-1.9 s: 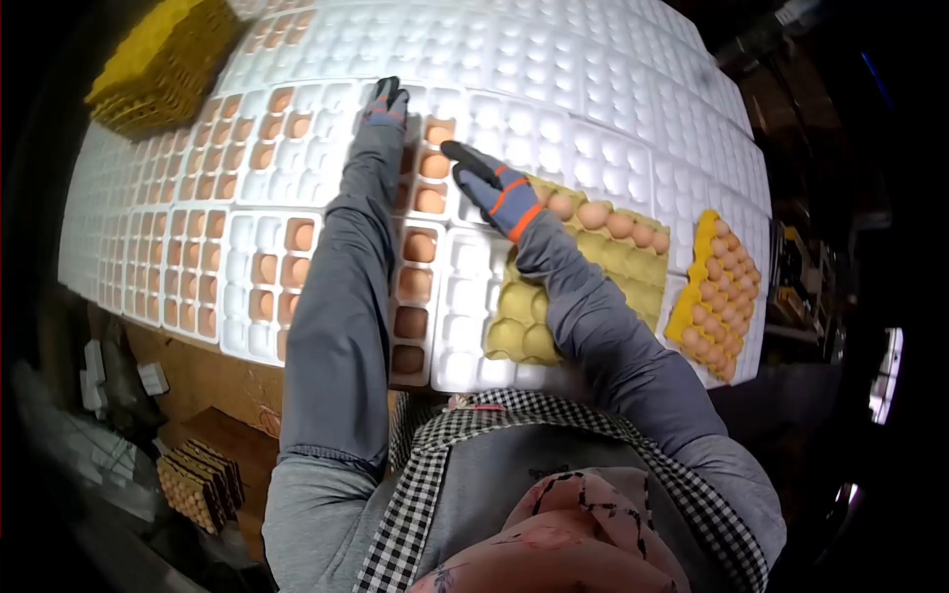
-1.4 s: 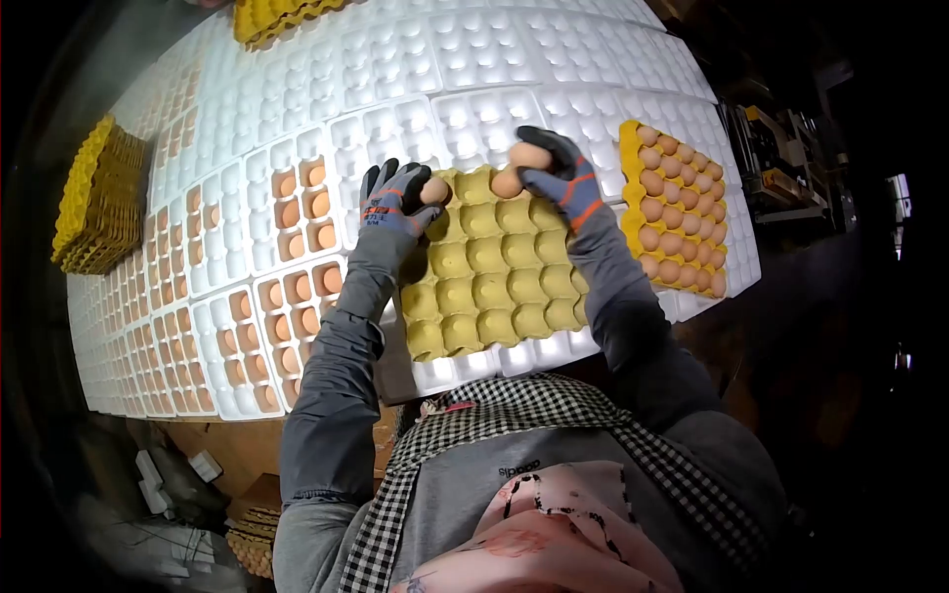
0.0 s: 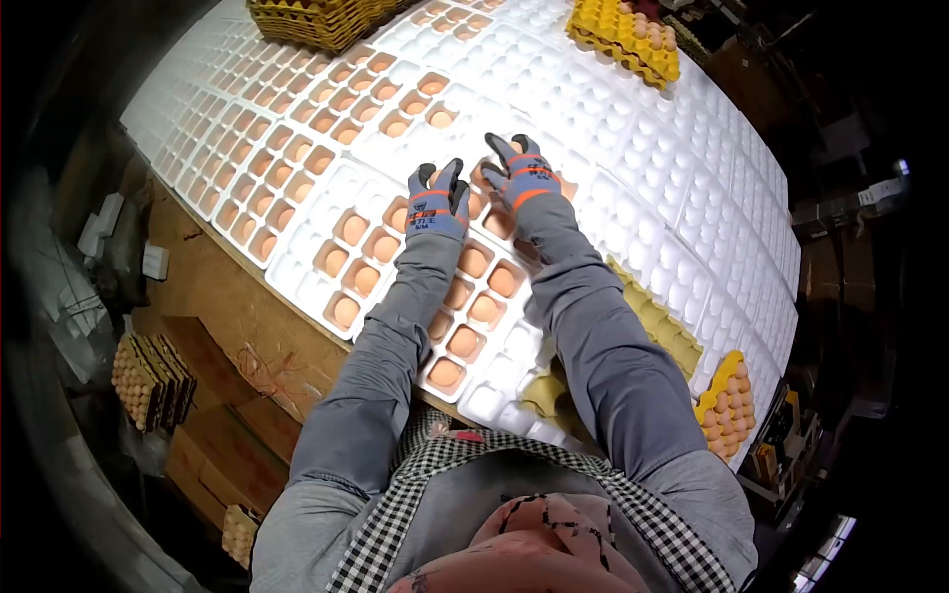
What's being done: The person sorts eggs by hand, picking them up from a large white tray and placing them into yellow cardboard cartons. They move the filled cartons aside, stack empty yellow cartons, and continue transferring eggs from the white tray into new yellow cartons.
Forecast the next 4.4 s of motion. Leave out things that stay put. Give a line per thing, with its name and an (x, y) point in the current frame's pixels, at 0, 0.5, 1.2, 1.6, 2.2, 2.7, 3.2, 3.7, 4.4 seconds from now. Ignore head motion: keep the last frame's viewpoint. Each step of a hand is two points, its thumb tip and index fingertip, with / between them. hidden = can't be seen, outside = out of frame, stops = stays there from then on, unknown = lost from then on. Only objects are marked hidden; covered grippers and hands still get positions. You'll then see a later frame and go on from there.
yellow-green cardboard egg tray: (638, 326) (638, 326) (616, 140) outside hidden hidden hidden hidden hidden
left hand: (465, 183)/(453, 157) (484, 125)/(469, 99) (436, 159)/(422, 118) outside unknown
right hand: (482, 169)/(491, 134) (582, 152)/(585, 127) (698, 416)/(740, 397) (512, 444)/(565, 421) unknown

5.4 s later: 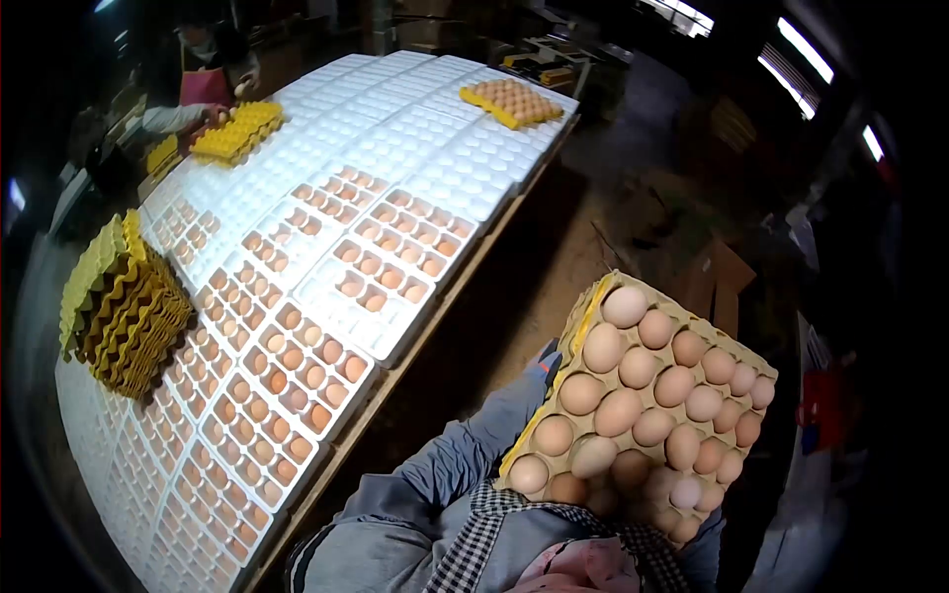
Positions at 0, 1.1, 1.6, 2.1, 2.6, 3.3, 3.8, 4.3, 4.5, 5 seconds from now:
stack of filled egg trays: (638, 412) (441, 127) (432, 129) stops
tan cardboard egg tray: (642, 412) (441, 116) (436, 110) stops
handful of brown eggs: hidden (453, 149) (434, 152) (446, 114) (417, 125) hidden hidden hidden hidden hidden
handful of brown eggs: hidden (482, 147) (481, 66) (474, 59) (477, 57) hidden hidden hidden hidden hidden
handful of brown eggs: hidden hidden hidden hidden hidden hidden hidden (426, 104) (396, 95) (393, 93)
handful of brown eggs: hidden hidden hidden hidden hidden hidden hidden (450, 45) (438, 90) (438, 63)
left hand: (595, 350)/(601, 325) (409, 135)/(384, 134) (456, 119)/(431, 120) (473, 103)/(457, 78) (431, 98)/(413, 100) (408, 313)/(376, 314) (332, 263)/(316, 260) (447, 110)/(420, 99) (408, 86)/(387, 84) (390, 100)/(381, 79)
right hand: (701, 411)/(704, 396) (462, 85)/(457, 89) (487, 45)/(476, 46) (484, 53)/(458, 47) (491, 36)/(448, 62) (316, 319)/(294, 318) (407, 135)/(383, 127) (450, 39)/(439, 43) (448, 96)/(427, 92) (435, 62)/(412, 58)

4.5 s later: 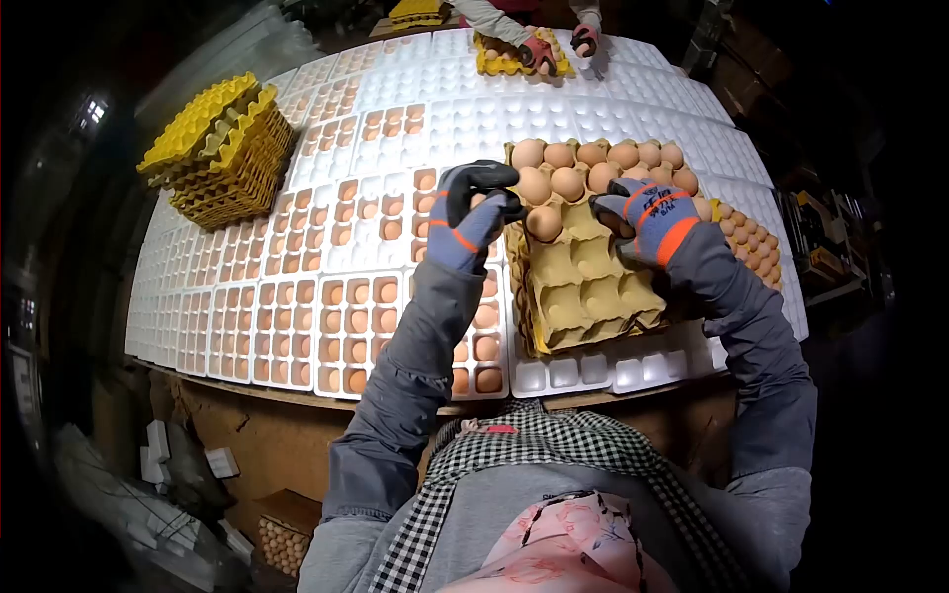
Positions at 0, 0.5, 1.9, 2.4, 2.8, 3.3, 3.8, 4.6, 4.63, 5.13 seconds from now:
handful of brown eggs: (486, 205) (531, 176) hidden hidden hidden hidden hidden hidden hidden hidden
handful of brown eggs: (620, 215) (644, 179) (357, 229) hidden hidden hidden hidden hidden hidden hidden
handful of brown eggs: hidden hidden hidden hidden (556, 154) (569, 151) (590, 135) (471, 249) (458, 248) (354, 168)
handful of brown eggs: hidden hidden hidden hidden (600, 182) (637, 172) (639, 177) (621, 128) (612, 112) (389, 134)
left hand: (515, 205)/(501, 166) (514, 185)/(529, 137) (332, 258)/(320, 244) (337, 192)/(329, 181) (539, 178)/(552, 133) (562, 156)/(571, 130) (606, 154)/(588, 120) (456, 251)/(477, 224) (449, 246)/(455, 217) (365, 165)/(349, 154)
right hand: (624, 241)/(603, 204) (633, 177)/(610, 134) (357, 239)/(350, 226) (370, 87)/(361, 63) (614, 206)/(587, 162) (635, 163)/(649, 145) (628, 197)/(633, 157) (634, 138)/(613, 98) (614, 130)/(595, 92) (390, 151)/(384, 136)

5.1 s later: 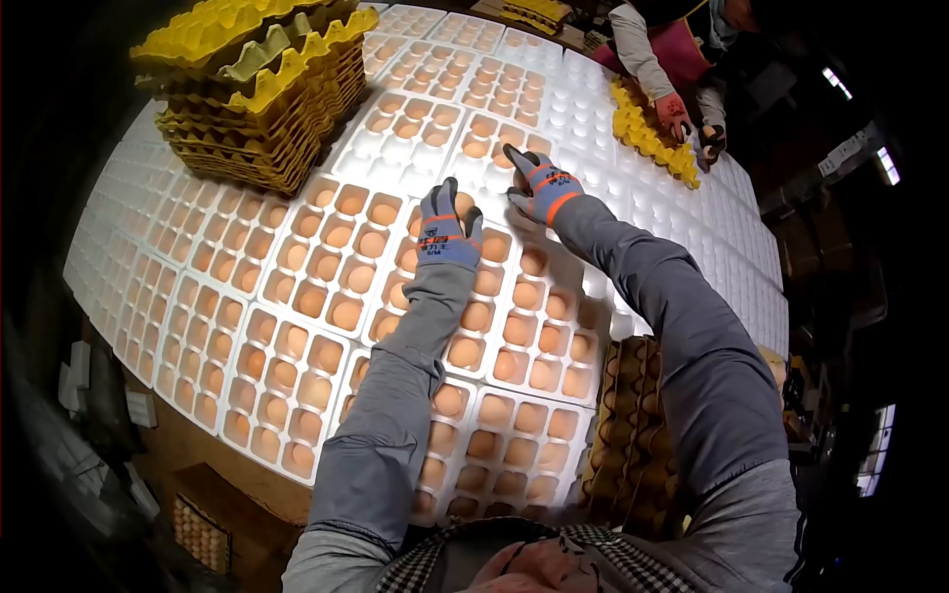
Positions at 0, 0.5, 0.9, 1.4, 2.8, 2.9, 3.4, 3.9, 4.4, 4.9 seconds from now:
stack of filled egg trays: (638, 430) (638, 430) (638, 430) (638, 430) (638, 430) (638, 430) (638, 430) (638, 430) (638, 430) (658, 415)
handful of brown eggs: hidden hidden hidden hidden (643, 344) (516, 279) (341, 159) hidden hidden hidden
handful of brown eggs: hidden hidden (781, 381) (814, 414) (825, 377) (744, 292) (409, 131) (418, 158) hidden hidden
left hand: (480, 213)/(462, 183) (492, 170)/(485, 148) (543, 202)/(548, 167) (770, 381)/(774, 359) (648, 324)/(650, 293) (499, 273)/(502, 245) (356, 155)/(341, 135) (380, 139)/(374, 121) (421, 190)/(416, 162) (627, 420)/(626, 393)
right hand: (514, 204)/(509, 173) (537, 142)/(537, 142) (802, 387)/(810, 358) (818, 393)/(812, 375) (826, 384)/(804, 347) (754, 301)/(725, 264) (396, 150)/(398, 117) (409, 150)/(424, 134) (656, 146)/(635, 131) (731, 455)/(730, 442)

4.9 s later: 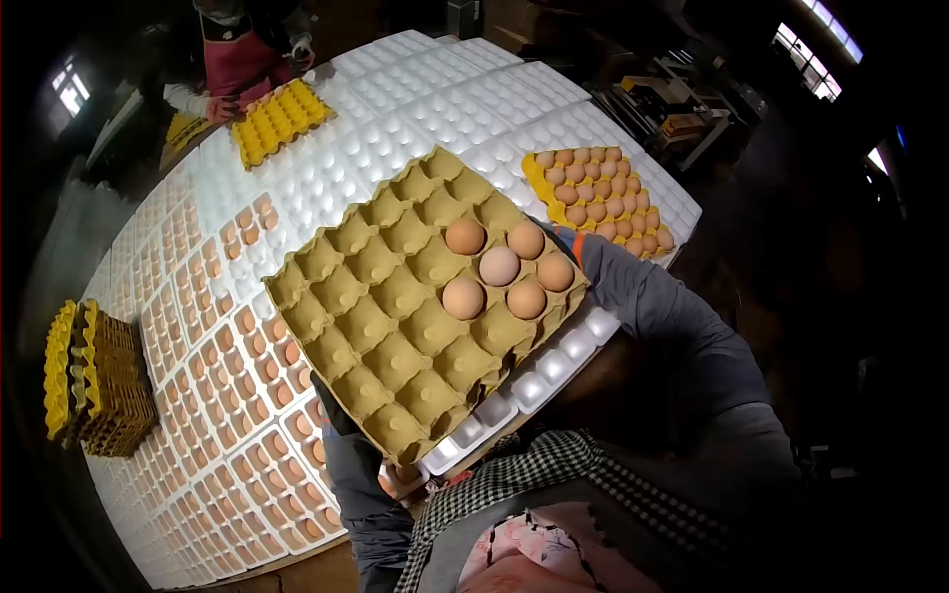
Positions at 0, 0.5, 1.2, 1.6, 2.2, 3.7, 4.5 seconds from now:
stack of filled egg trays: (427, 304) (405, 303) (577, 174) (593, 179) stops
tan cardboard egg tray: (427, 301) (420, 296) (611, 159) (271, 434) stops
handful of brown eggs: (463, 298) (463, 298) (463, 298) (463, 298) (642, 159) (472, 427) (459, 393)
handful of brown eggs: hidden hidden hidden (710, 151) (732, 127) (528, 384) hidden
left hand: (313, 370)/(319, 346) (339, 373)/(331, 356) (509, 264)/(488, 255) (605, 112)/(577, 78) (723, 188)/(715, 144) (503, 417)/(470, 415) (530, 291)/(487, 270)
right hand: (537, 253)/(534, 240) (520, 271)/(516, 255) (681, 153)/(662, 142) (723, 131)/(707, 112) (728, 135)/(717, 103) (551, 403)/(519, 383) (688, 238)/(688, 181)

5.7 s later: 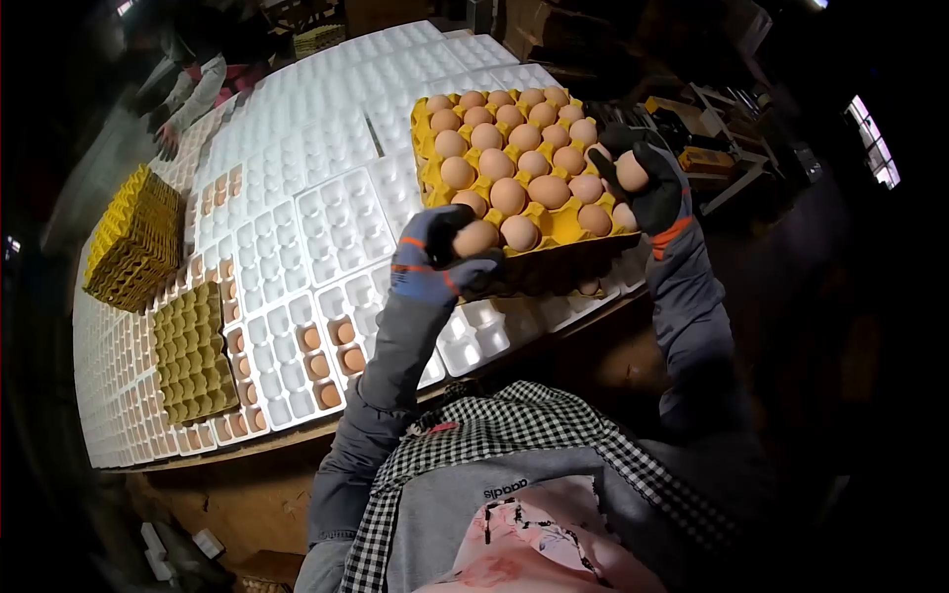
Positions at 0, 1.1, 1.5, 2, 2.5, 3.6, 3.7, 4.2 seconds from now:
handful of brown eggs: (474, 237) (310, 352) (252, 404) hidden hidden hidden hidden hidden
handful of brown eggs: (630, 170) (353, 373) (286, 367) hidden hidden hidden hidden hidden
handful of brown eggs: hidden hidden hidden hidden hidden (453, 139) (446, 144) (259, 340)
handful of brown eggs: hidden hidden hidden hidden hidden (524, 130) (519, 103) (261, 285)
left hand: (471, 248)/(452, 201) (346, 356)/(300, 340) (267, 401)/(243, 393) (288, 376)/(269, 354) (315, 277)/(301, 251) (439, 152)/(440, 126) (439, 150)/(430, 122) (276, 332)/(248, 327)
right hand: (608, 167)/(592, 139) (368, 396)/(320, 355) (282, 359)/(273, 348) (282, 316)/(272, 306) (465, 201)/(438, 141) (535, 146)/(515, 108) (528, 120)/(505, 91) (269, 293)/(251, 275)

